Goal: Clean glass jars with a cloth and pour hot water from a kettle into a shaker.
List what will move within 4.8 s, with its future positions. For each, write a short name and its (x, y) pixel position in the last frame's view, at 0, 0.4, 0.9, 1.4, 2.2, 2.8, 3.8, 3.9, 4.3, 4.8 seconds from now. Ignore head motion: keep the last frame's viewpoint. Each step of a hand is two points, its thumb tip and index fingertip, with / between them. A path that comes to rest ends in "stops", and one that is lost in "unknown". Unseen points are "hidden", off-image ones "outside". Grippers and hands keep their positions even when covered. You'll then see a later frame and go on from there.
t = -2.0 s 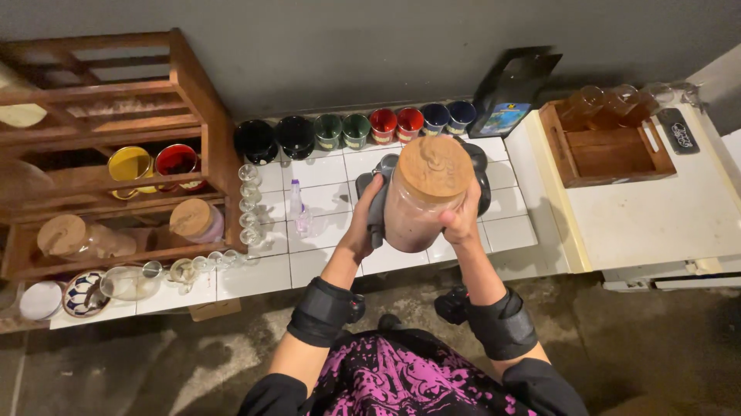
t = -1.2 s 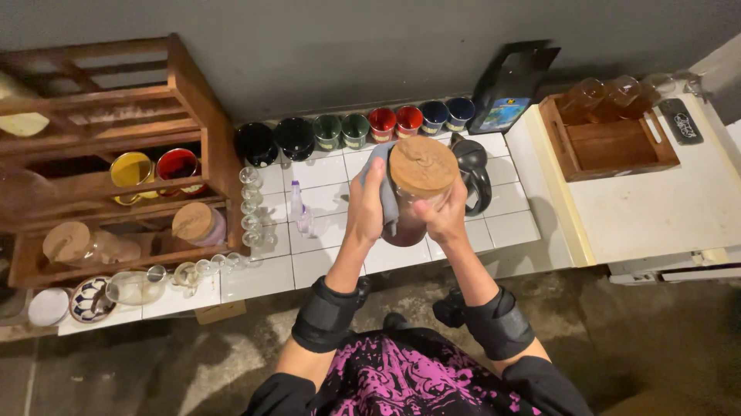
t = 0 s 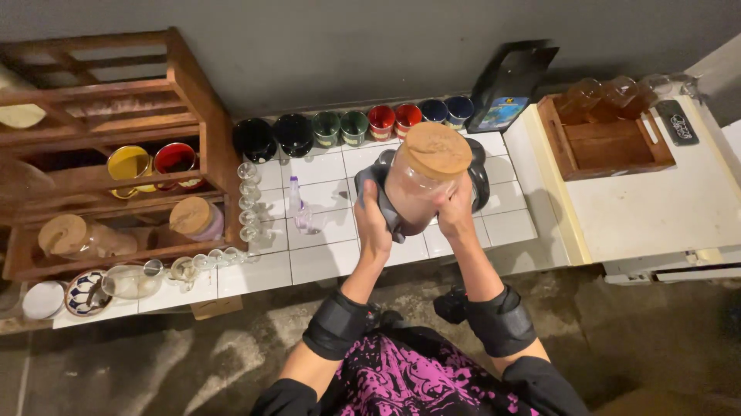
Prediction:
glass jar of pinkish powder with wooden lid: (425, 176) (424, 186) (438, 182) (427, 179) (428, 174) (398, 182) (390, 198) (381, 200) (321, 215) (197, 224)
gray cloth: (382, 202) (390, 189) (390, 200) (383, 209) (397, 184) (354, 229) (343, 233) (339, 233) (311, 238) (311, 238)
left hand: (365, 180)/(384, 173) (386, 160)/(407, 152) (383, 191)/(394, 165) (372, 190)/(395, 183) (403, 192)/(387, 144) (362, 227)/(345, 210) (351, 229)/(337, 208) (351, 233)/(336, 202) (332, 260)/(304, 209) (233, 254)/(171, 224)
right hand: (440, 200)/(437, 147) (435, 206)/(431, 157) (464, 198)/(451, 147) (476, 172)/(442, 143) (426, 194)/(437, 150) (403, 200)/(414, 164) (394, 214)/(407, 179) (386, 216)/(393, 180) (335, 231)/(328, 187) (207, 266)/(207, 194)

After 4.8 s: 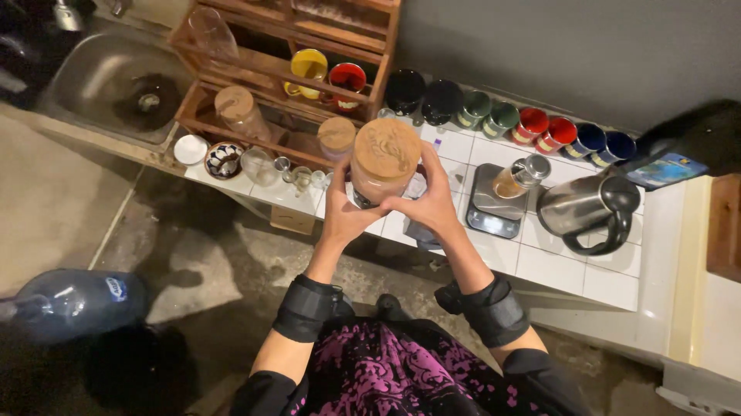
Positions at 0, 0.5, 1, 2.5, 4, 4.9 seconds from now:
glass jar of pinkish powder with wooden lid: (383, 163) (322, 132) (294, 121) (300, 123) (298, 129) (301, 131)
left hand: (397, 205)/(358, 151) (324, 173)/(292, 116) (305, 148)/(277, 101) (312, 146)/(285, 108) (296, 151)/(277, 119) (273, 129)/(230, 102)
right hand: (379, 206)/(404, 139) (312, 161)/(337, 106) (297, 154)/(315, 92) (305, 119)/(317, 107) (301, 139)/(316, 117) (288, 142)/(295, 148)

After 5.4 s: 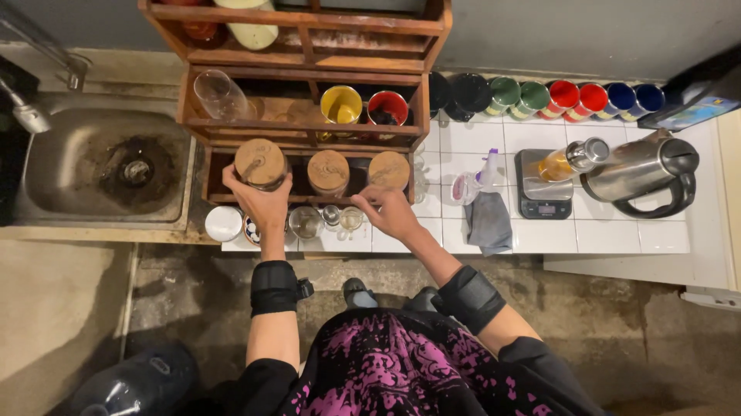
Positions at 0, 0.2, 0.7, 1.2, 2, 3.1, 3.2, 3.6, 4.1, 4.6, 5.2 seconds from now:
glass jar of brown powder with wooden lid: (262, 166) (257, 165) (316, 177) (484, 211) (637, 216) (711, 233) (712, 242) (733, 236) (694, 249) outside outside
gray cloth: (489, 222) (489, 222) (489, 222) (489, 222) (500, 216) (641, 214) (667, 230) (695, 264) (634, 213) (652, 238) (688, 238)
left hand: (290, 172)/(237, 163) (286, 172)/(227, 162) (340, 197)/(267, 168) (506, 245)/(454, 186) (524, 235)/(506, 211) (649, 212)/(643, 197) (686, 226)/(682, 211) (727, 283)/(719, 221) (665, 203)/(663, 192) (692, 233)/(679, 194) (730, 228)/(719, 197)
right hand: (354, 199)/(358, 200) (360, 197)/(360, 200) (382, 215)/(379, 186) (470, 258)/(491, 183) (616, 241)/(646, 199) (705, 260)/(719, 201) (708, 269)/(720, 209) (715, 261)/(739, 207) (682, 274)/(703, 215) (730, 256)/outside outside

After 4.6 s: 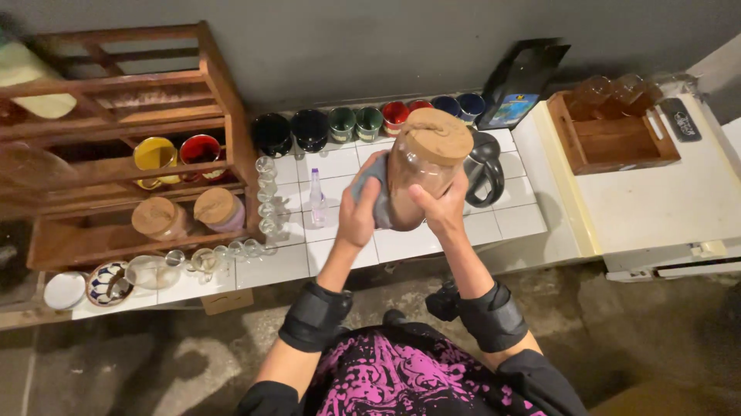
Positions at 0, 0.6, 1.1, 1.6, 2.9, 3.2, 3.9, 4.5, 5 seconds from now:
glass jar of brown powder with wooden lid: (425, 166) (453, 152) (454, 154) (444, 152) (443, 163) (459, 154) (454, 148) (448, 158) (450, 167)
gray cloth: (374, 191) (404, 184) (413, 178) (391, 186) (402, 163) (424, 168) (401, 189) (416, 159) (398, 184)
left hand: (375, 176)/(381, 151) (404, 167)/(410, 147) (421, 173)/(412, 132) (390, 164)/(409, 155) (405, 139)/(418, 141) (437, 175)/(417, 128) (400, 172)/(413, 160) (427, 146)/(421, 115) (395, 165)/(412, 158)
right hand: (412, 188)/(433, 143) (447, 171)/(456, 129) (448, 177)/(456, 128) (461, 170)/(465, 118) (447, 177)/(457, 130) (458, 172)/(468, 126) (487, 155)/(479, 116) (452, 172)/(456, 132) (471, 181)/(463, 132)

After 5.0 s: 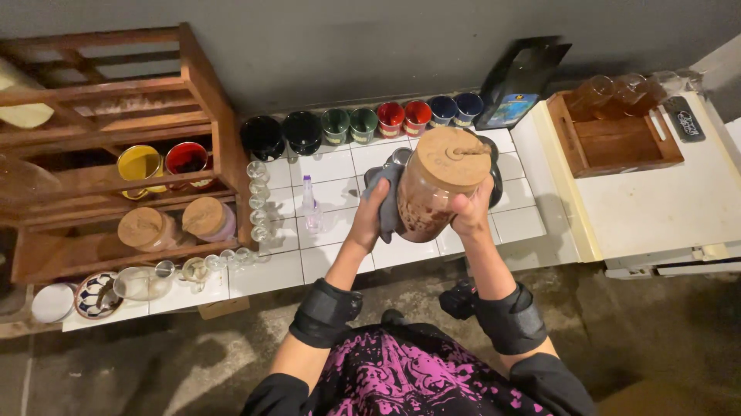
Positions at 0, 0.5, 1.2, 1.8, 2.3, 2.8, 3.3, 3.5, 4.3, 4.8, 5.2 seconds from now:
glass jar of brown powder with wooden lid: (439, 184) (435, 163) (444, 164) (438, 169) (431, 176) (442, 171) (448, 161) (442, 167) (432, 177) (426, 184) (373, 197)
gray cloth: (387, 199) (387, 201) (403, 199) (382, 206) (399, 179) (383, 197) (394, 204) (389, 210) (347, 225) (347, 234) (339, 230)
left hand: (382, 180)/(401, 170) (381, 183)/(394, 173) (416, 207)/(393, 160) (375, 181)/(395, 172) (402, 164)/(404, 140) (371, 184)/(393, 166) (367, 178)/(399, 166) (374, 183)/(392, 182) (362, 228)/(339, 218) (370, 231)/(351, 210) (357, 240)/(341, 202)
right hand: (459, 201)/(452, 146) (455, 183)/(453, 134) (455, 183)/(460, 136) (487, 168)/(460, 132) (430, 189)/(439, 146) (464, 188)/(459, 139) (458, 188)/(474, 142) (437, 196)/(460, 152) (430, 199)/(448, 159) (424, 206)/(437, 160) (370, 223)/(379, 166)

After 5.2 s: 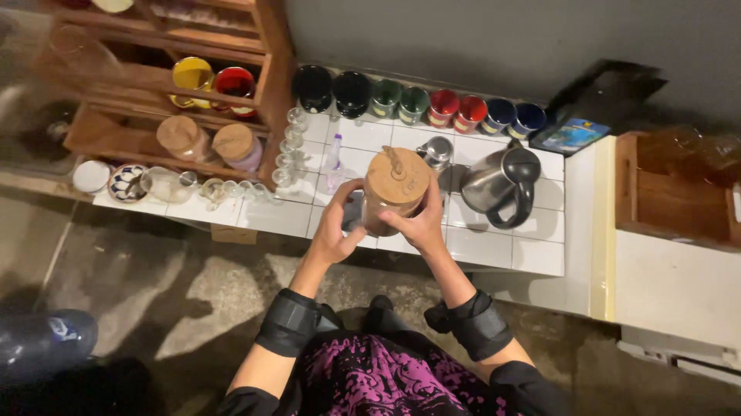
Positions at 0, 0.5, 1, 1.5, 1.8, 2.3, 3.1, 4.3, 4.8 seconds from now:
glass jar of brown powder with wooden lid: (394, 191) (221, 185) (103, 169) (91, 137) (67, 111) (67, 105) (102, 114) (126, 128) (93, 116)
left hand: (363, 229)/(360, 185) (236, 224)/(194, 175) (130, 207)/(81, 162) (102, 179)/(58, 131) (48, 128)/(20, 86) (75, 119)/(28, 58) (109, 128)/(75, 83) (143, 144)/(114, 101) (104, 129)/(79, 107)
right hand: (381, 216)/(412, 161) (207, 216)/(240, 151) (104, 203)/(115, 135) (83, 164)/(87, 110) (80, 142)/(84, 86) (88, 131)/(92, 89) (121, 146)/(126, 96) (156, 147)/(163, 119) (169, 140)/(173, 147)

